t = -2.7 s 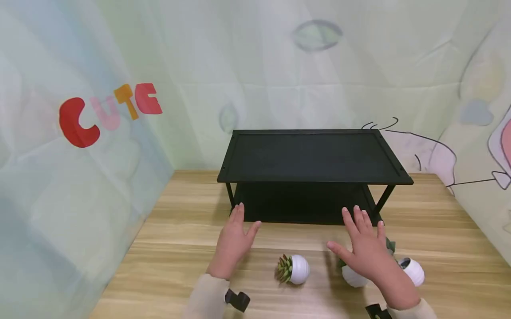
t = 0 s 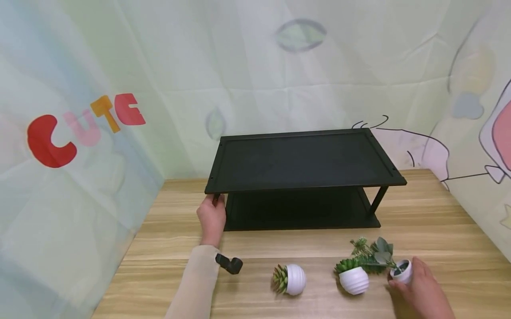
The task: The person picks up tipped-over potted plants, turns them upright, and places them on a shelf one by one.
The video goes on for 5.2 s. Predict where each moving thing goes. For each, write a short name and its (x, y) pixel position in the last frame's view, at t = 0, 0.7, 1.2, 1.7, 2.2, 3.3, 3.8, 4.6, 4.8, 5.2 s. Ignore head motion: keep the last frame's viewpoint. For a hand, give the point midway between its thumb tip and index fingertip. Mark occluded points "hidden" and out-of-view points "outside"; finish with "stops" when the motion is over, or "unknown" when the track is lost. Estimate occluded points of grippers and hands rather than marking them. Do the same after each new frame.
leafy fern plant in white pot: (391, 264) (390, 262) (391, 263) (392, 263) (395, 264) (397, 266) (400, 260) (395, 228) (394, 218) (388, 195)
right hand: (389, 269) (387, 265) (387, 266) (389, 267) (387, 266) (385, 269) (389, 263) (382, 229) (381, 221) (379, 200)

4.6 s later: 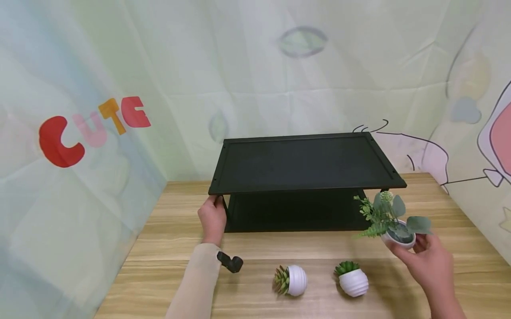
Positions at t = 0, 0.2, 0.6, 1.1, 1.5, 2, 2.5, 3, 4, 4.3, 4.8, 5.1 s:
leafy fern plant in white pot: (395, 227) (394, 217) (388, 194) (375, 171) (368, 162) (362, 156) (358, 154) stops
right hand: (383, 230) (381, 222) (379, 201) (370, 183) (364, 172) (357, 165) (354, 163) (353, 163) (355, 160) (364, 160) (371, 169) (372, 182)

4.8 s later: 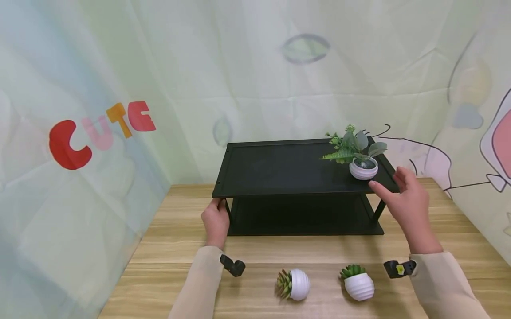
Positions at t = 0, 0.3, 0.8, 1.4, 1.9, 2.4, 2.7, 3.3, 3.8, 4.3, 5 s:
right hand: (373, 173) (374, 185) (370, 208) (359, 237) (358, 261) (352, 269) (349, 272) (345, 276) stops

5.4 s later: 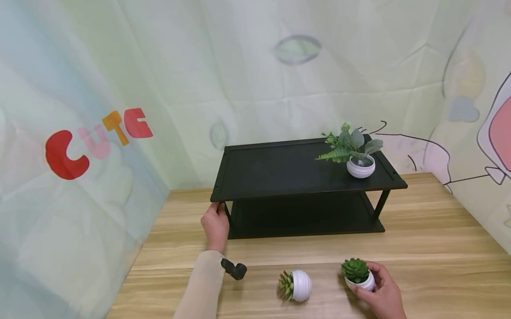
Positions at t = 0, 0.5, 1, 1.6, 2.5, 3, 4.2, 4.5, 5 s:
green succulent in white pot: (359, 276) (362, 279) (362, 279) (360, 278) (352, 267) (344, 251) (325, 215) (321, 207) (317, 193)
right hand: (346, 273) (349, 278) (349, 277) (347, 275) (340, 267) (333, 252) (316, 216) (314, 210) (309, 196)

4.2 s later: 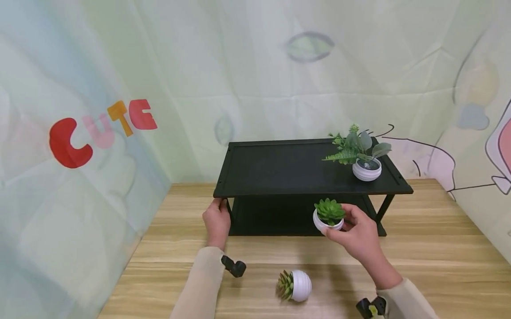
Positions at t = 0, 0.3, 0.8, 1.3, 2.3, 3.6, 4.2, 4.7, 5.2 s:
green succulent in white pot: (329, 216) (326, 209) (322, 194) (316, 179) (313, 169) stops
right hand: (320, 217) (318, 210) (314, 197) (308, 182) (305, 170) (304, 168) (304, 168) (305, 169) (310, 177)

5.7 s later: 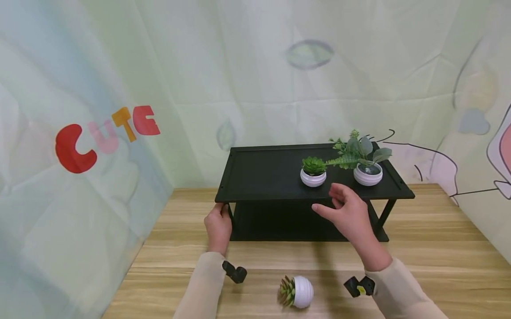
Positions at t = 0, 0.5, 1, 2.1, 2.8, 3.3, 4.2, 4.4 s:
right hand: (313, 194) (311, 213) (302, 238) (286, 281) (284, 289) (284, 288) (287, 282) (288, 284)

